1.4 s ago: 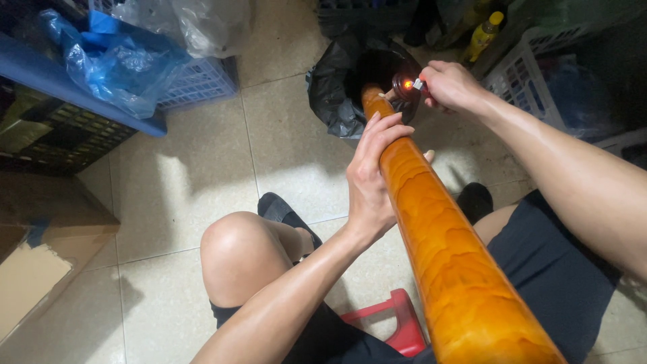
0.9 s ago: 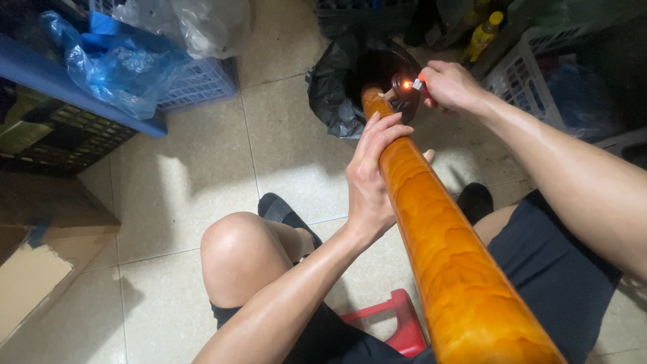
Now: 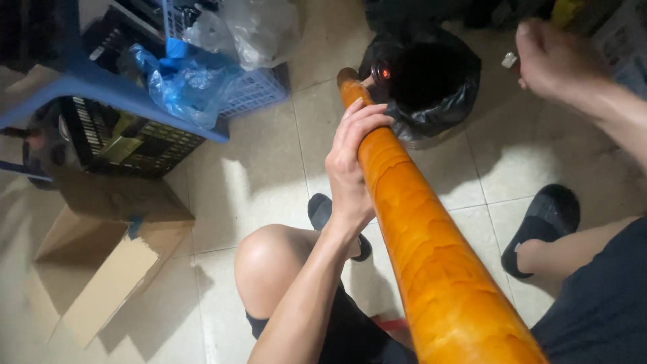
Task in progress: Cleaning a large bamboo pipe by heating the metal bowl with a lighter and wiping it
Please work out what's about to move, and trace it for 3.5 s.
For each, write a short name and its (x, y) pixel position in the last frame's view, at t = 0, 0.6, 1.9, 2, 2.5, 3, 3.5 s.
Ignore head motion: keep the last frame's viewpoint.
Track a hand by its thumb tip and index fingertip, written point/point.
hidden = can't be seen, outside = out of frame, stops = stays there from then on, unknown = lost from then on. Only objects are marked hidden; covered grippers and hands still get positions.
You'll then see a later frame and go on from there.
large orange bamboo pipe: (423, 241) (425, 199) (381, 163) (361, 148) (331, 139) (343, 141) (346, 142)
red lighter: (514, 63) (511, 77) (510, 87) (503, 93) (491, 91) stops
left hand: (400, 153)/(389, 124) (414, 128)/(407, 105) (312, 48)/(277, 48) (299, 25)/(247, 43) (269, 18)/(221, 37) (283, 22)/(235, 40) (288, 23)/(239, 40)
right hand: (525, 24)/(519, 70) (521, 48)/(521, 80) (496, 75)/(503, 96) (496, 75)/(501, 89) (484, 76)/(489, 71) (478, 78)/(485, 71) (477, 80)/(485, 72)

